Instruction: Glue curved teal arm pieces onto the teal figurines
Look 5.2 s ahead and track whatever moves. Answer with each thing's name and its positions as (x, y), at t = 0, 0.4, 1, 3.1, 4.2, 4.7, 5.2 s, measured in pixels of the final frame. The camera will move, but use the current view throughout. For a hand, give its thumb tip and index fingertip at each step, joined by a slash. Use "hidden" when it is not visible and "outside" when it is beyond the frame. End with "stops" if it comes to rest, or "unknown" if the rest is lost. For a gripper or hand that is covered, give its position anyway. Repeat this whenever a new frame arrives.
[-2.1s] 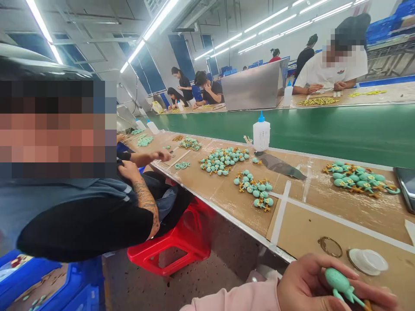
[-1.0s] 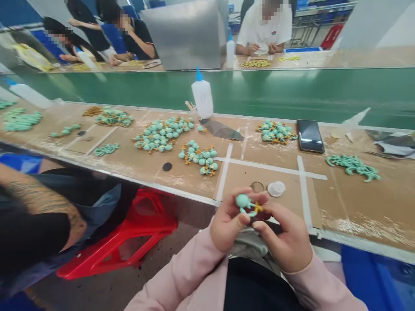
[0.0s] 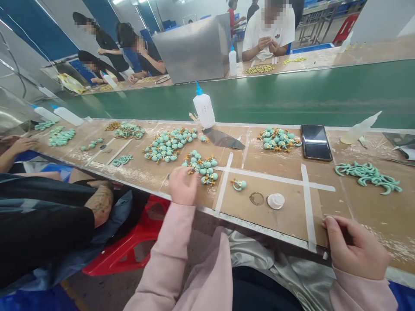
black round cap: (172, 176) (174, 175) (176, 182) (297, 210) stops
teal figurine with orange legs: hidden hidden hidden (206, 179) (191, 187) (196, 196) (204, 197)
curved teal arm piece: hidden hidden hidden hidden (372, 201) (364, 201) (354, 202)
left hand: (196, 173)/(194, 167) (180, 175)/(178, 173) (175, 186)/(174, 176) (210, 184)/(203, 177) (193, 189)/(192, 182) (193, 197)/(199, 186) (203, 201)/(210, 189)
right hand: (329, 220)/(328, 219) (329, 217)/(326, 218) (331, 221)/(328, 221) (380, 188)/(386, 194) (374, 207)/(373, 204) unknown

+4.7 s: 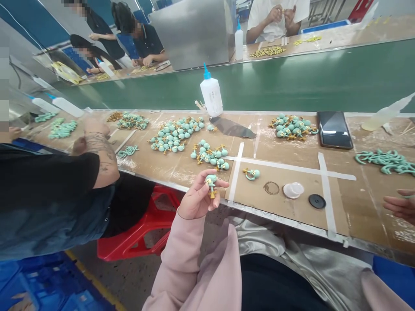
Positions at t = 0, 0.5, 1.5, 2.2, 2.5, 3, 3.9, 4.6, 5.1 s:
teal figurine with orange legs: (211, 184) (221, 185) (252, 200) (251, 198) (252, 198) (251, 197) (252, 195) (270, 198) (272, 196)
curved teal arm piece: (391, 187) (383, 188) (303, 175) (301, 175) (305, 175) (305, 183) (312, 183) (290, 196) (290, 197)
left hand: (209, 185)/(214, 174) (221, 189)/(225, 178) (252, 203)/(256, 191) (252, 202)/(255, 189) (252, 202)/(255, 189) (253, 202)/(254, 188) (255, 201)/(254, 186) (278, 208)/(272, 185) (279, 207)/(273, 183)

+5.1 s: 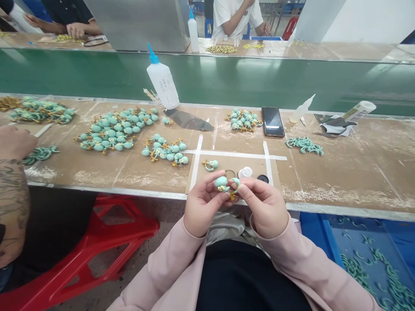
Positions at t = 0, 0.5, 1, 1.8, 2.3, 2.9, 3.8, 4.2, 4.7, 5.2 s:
teal figurine with orange legs: (224, 186) (225, 189) (221, 192) (223, 200) (223, 201) (222, 201) (210, 198) (211, 198) (212, 201) (214, 201)
curved teal arm piece: (236, 183) (233, 190) (229, 202) (227, 212) (227, 212) (226, 211) (211, 207) (212, 207) (213, 209) (216, 209)
left hand: (230, 194)/(224, 173) (232, 198)/(229, 174) (223, 201)/(226, 181) (223, 215)/(226, 194) (222, 215)/(226, 197) (219, 216)/(223, 198) (204, 209)/(208, 195) (206, 209)/(209, 195) (207, 211)/(210, 197) (209, 211)/(213, 195)
right hand: (238, 187)/(234, 187) (238, 194)/(232, 199) (235, 204)/(234, 197) (230, 210)/(237, 198) (229, 210)/(235, 201) (227, 210)/(233, 201) (212, 206)/(217, 202) (214, 206)/(218, 202) (215, 208)/(220, 204) (217, 207)/(222, 202)

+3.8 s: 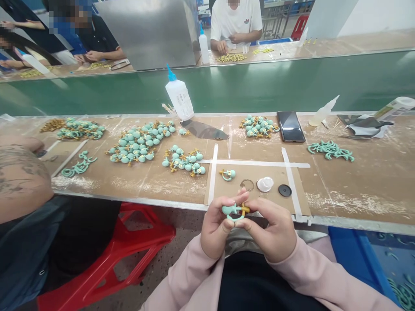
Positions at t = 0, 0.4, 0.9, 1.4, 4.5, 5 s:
teal figurine with orange legs: (233, 209) (234, 209) (235, 212) (237, 212) (218, 185) (218, 185)
left hand: (230, 222)/(232, 207) (231, 222)/(234, 207) (232, 224)/(235, 209) (235, 224)/(237, 208) (180, 181)/(181, 170) (183, 184)/(183, 177)

